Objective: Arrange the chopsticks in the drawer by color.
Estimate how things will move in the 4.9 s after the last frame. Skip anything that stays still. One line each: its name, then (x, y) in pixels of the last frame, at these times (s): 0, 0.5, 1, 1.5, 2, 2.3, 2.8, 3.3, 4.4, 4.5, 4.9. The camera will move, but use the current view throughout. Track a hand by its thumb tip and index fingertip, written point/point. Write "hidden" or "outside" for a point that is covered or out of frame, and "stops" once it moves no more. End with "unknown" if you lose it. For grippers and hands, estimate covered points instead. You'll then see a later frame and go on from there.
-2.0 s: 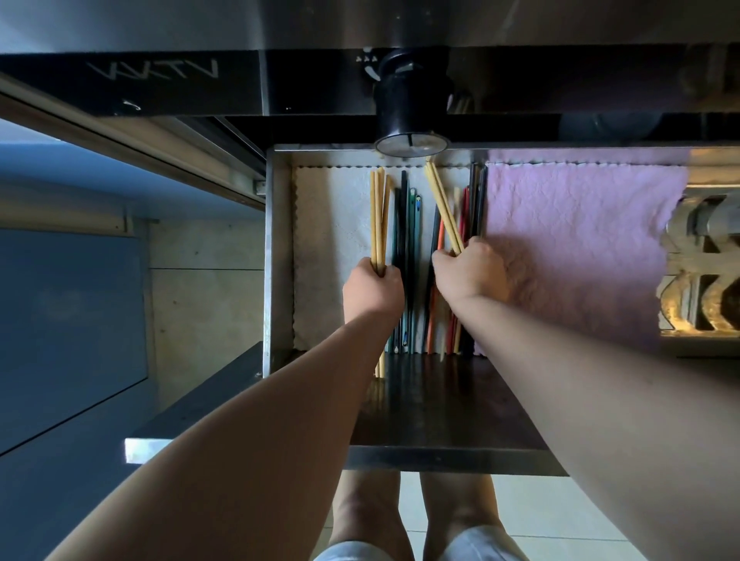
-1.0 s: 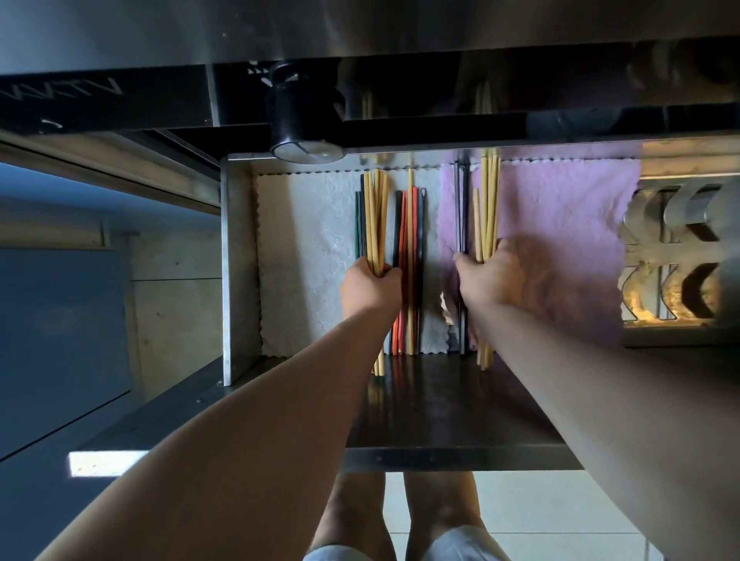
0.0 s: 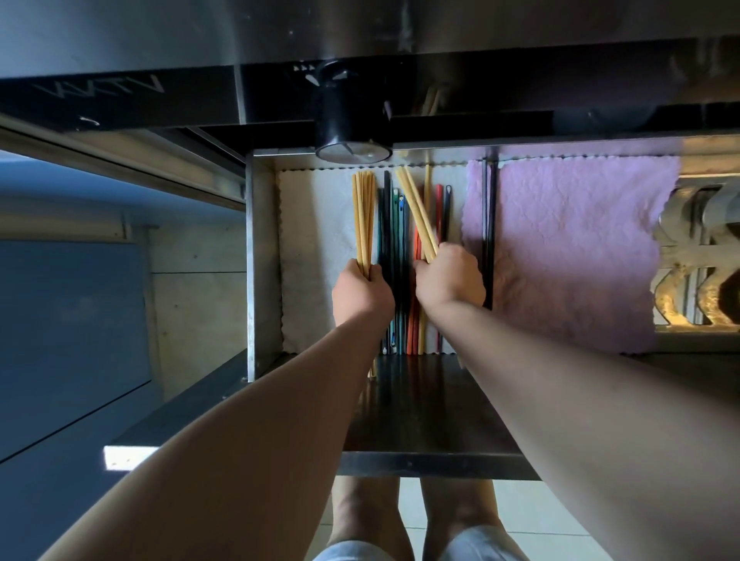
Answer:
bunch of wooden chopsticks: (368, 272) (371, 269) (406, 264) (444, 262) (451, 264) (401, 269) (323, 276) (296, 279) (287, 260) stops
bunch of wooden chopsticks: (435, 264) (486, 257) (530, 255) (547, 259) (550, 260) (499, 266) (400, 267) (366, 268) (324, 259) stops
bunch of teal and blue chopsticks: (393, 268) (399, 267) (417, 266) (453, 265) (469, 266) (447, 265) stops
red chopsticks: (421, 271) (421, 271) (437, 269) (467, 269) (478, 270) (471, 262) stops
left hand: (369, 264)/(373, 279) (371, 261)/(374, 274) (404, 256)/(408, 271) (444, 255)/(449, 266) (451, 259)/(458, 269) (405, 259)/(412, 271) (331, 261)/(336, 272) (302, 270)/(301, 272) (327, 303)/(309, 244) (326, 305)/(307, 245) (319, 316)/(311, 249)
right hand: (419, 257)/(432, 260) (466, 241)/(466, 267) (506, 239)/(509, 268) (522, 239)/(530, 271) (521, 241)/(522, 273) (471, 253)/(465, 270) (374, 258)/(382, 262) (334, 252)/(349, 265) (353, 248)/(348, 223) (352, 249)/(342, 219) (350, 240)/(343, 227)

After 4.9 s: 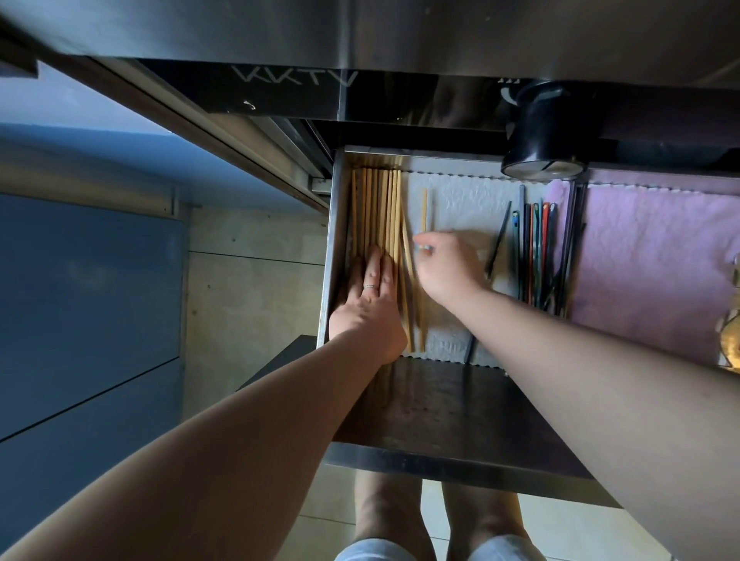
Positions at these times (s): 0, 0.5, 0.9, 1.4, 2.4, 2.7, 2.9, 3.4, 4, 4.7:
left hand: (383, 317)/(383, 249) (389, 307)/(393, 244) (396, 308)/(389, 243) (388, 306)/(389, 245) (375, 308)/(387, 246) (373, 311)/(398, 248) (375, 315)/(405, 250) (375, 309)/(401, 257) (371, 306)/(390, 252) (371, 313)/(388, 253)
right hand: (424, 246)/(415, 231) (434, 257)/(433, 228) (431, 273)/(423, 257) (414, 275)/(423, 265) (411, 290)/(409, 295) (419, 281)/(421, 281) (428, 289)/(423, 292) (417, 272)/(413, 275) (398, 270)/(411, 275) (429, 280)/(427, 286)

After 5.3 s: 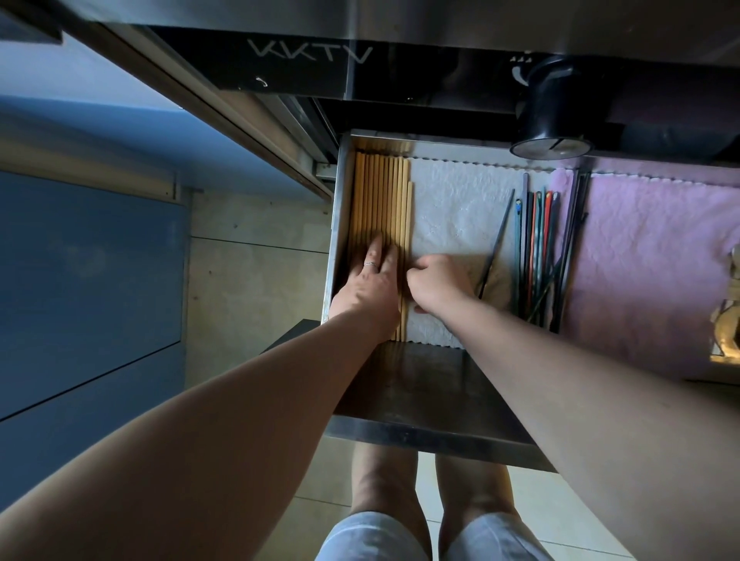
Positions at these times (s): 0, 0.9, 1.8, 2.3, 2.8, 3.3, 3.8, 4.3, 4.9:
pair of black chopsticks: (568, 252) (568, 252) (578, 269) (600, 265) (599, 264) (616, 272) (608, 271) (654, 281) (662, 284)
pair of black chopsticks: hidden (522, 265) (522, 265) (523, 264) (525, 262) (536, 256) (524, 262) (560, 264) (573, 259)
bunch of teal and blue chopsticks: (516, 267) (516, 267) (501, 269) (512, 267) (497, 263) stops
left hand: (376, 302)/(390, 238) (480, 300)/(477, 280) (500, 287)/(499, 280) (519, 273)/(518, 265) (521, 272)/(522, 272) (541, 259)/(540, 264) (529, 259)/(528, 259) (586, 262)/(572, 261) (588, 239)/(573, 254)
right hand: (415, 273)/(404, 279) (558, 292)/(544, 281) (569, 282)/(575, 300) (595, 274)/(600, 293) (590, 274)/(593, 294) (609, 281)/(617, 296) (585, 271)/(588, 279) (648, 275)/(650, 289) (652, 257)/(638, 286)

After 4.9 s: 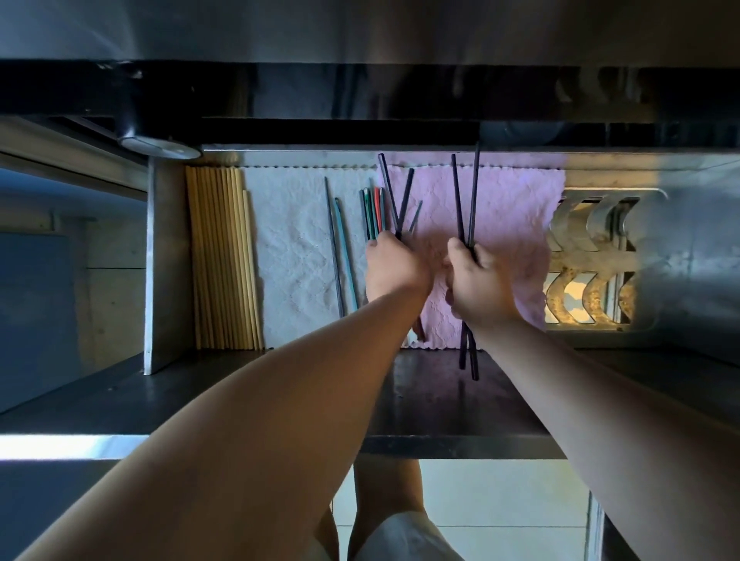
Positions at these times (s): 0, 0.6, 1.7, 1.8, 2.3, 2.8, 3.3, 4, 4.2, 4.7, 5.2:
pair of black chopsticks: (468, 264) (333, 265) (264, 257) stops
pair of black chopsticks: (400, 249) (283, 270) (259, 257) stops
bunch of teal and blue chopsticks: (342, 261) (342, 261) (342, 261) (342, 261) (342, 261) (342, 261) (345, 263) (338, 264) (338, 264) (352, 262) (358, 262)
few teal and blue chopsticks: hidden (388, 264) (388, 264) (388, 264) (388, 264) (388, 264) (394, 276) (414, 257) (422, 247) (419, 263) (414, 263)
left hand: (401, 229)/(400, 244) (274, 259)/(283, 241) (238, 292)/(246, 231) (237, 292)/(247, 231) (239, 294)/(257, 236) (326, 284)/(330, 269) (334, 283)/(335, 278) (354, 268)/(347, 272) (345, 273)/(344, 278) (380, 264)/(370, 266) (365, 265)/(369, 267)
right hand: (452, 239)/(449, 268) (317, 254)/(306, 271) (270, 269)/(265, 256) (269, 269)/(266, 256) (290, 271)/(287, 253) (386, 276)/(377, 268) (401, 270)/(409, 274) (415, 254)/(416, 263) (417, 243)/(411, 252) (415, 254)/(406, 268) (404, 254)/(400, 274)

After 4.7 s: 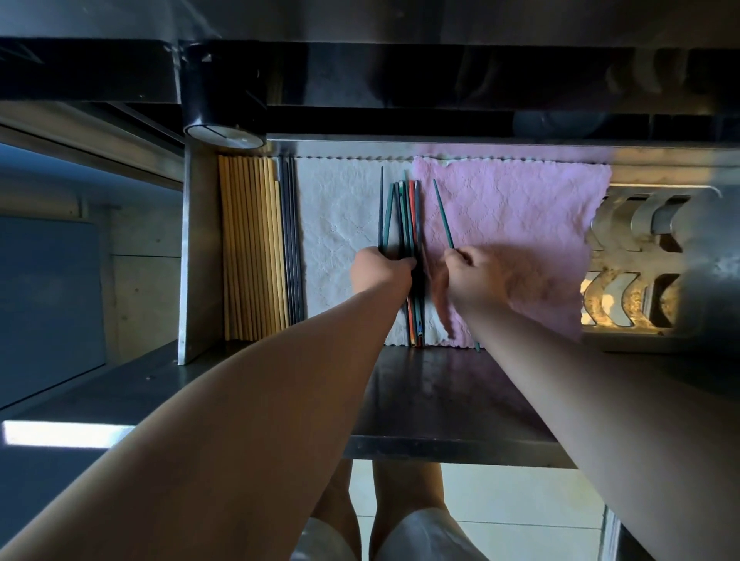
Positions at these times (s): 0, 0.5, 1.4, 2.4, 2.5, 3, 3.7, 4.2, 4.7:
bunch of teal and blue chopsticks: (384, 257) (390, 257) (342, 261) (352, 261) (352, 261) (321, 257) (312, 260) stops
few teal and blue chopsticks: (454, 259) (450, 259) (416, 254) (440, 252) (441, 249) (404, 249) (359, 249) (341, 250) (343, 254)
left hand: (413, 259)/(402, 261) (398, 260)/(402, 262) (345, 258)/(349, 259) (357, 268)/(362, 261) (358, 269)/(364, 262) (327, 262)/(329, 256) (305, 262)/(291, 256) (300, 273)/(311, 239) (306, 281)/(336, 236)
right hand: (450, 250)/(439, 264) (440, 249)/(434, 270) (402, 253)/(412, 254) (424, 259)/(424, 263) (422, 254)/(427, 258) (390, 258)/(400, 272) (335, 246)/(344, 254) (351, 242)/(351, 244) (355, 260)/(357, 265)

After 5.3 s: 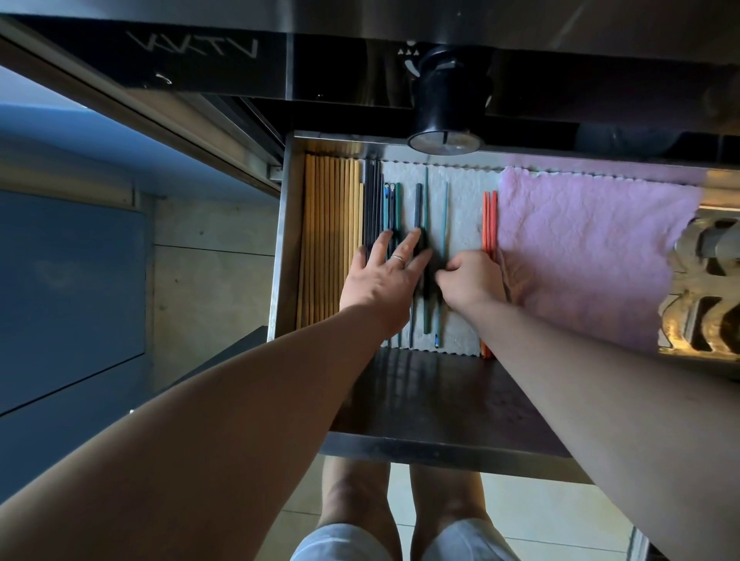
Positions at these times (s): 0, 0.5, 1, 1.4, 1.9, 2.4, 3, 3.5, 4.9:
few teal and blue chopsticks: (430, 264) (426, 264) (425, 261) (412, 262) (427, 265) (420, 265) (402, 263) stops
left hand: (394, 287)/(428, 239) (392, 278)/(405, 232) (373, 284)/(392, 231) (368, 285)/(390, 233) (370, 291)/(404, 246) (378, 262)/(381, 242) (361, 266)/(370, 243) (358, 269)/(385, 228) (365, 285)/(387, 243)
right hand: (444, 274)/(446, 285) (422, 256)/(423, 258) (425, 256)/(432, 264) (406, 264)/(409, 279) (436, 259)/(441, 262) (423, 262)/(425, 263) (390, 256)/(393, 268) (396, 256)/(399, 259) (400, 258)/(400, 263)

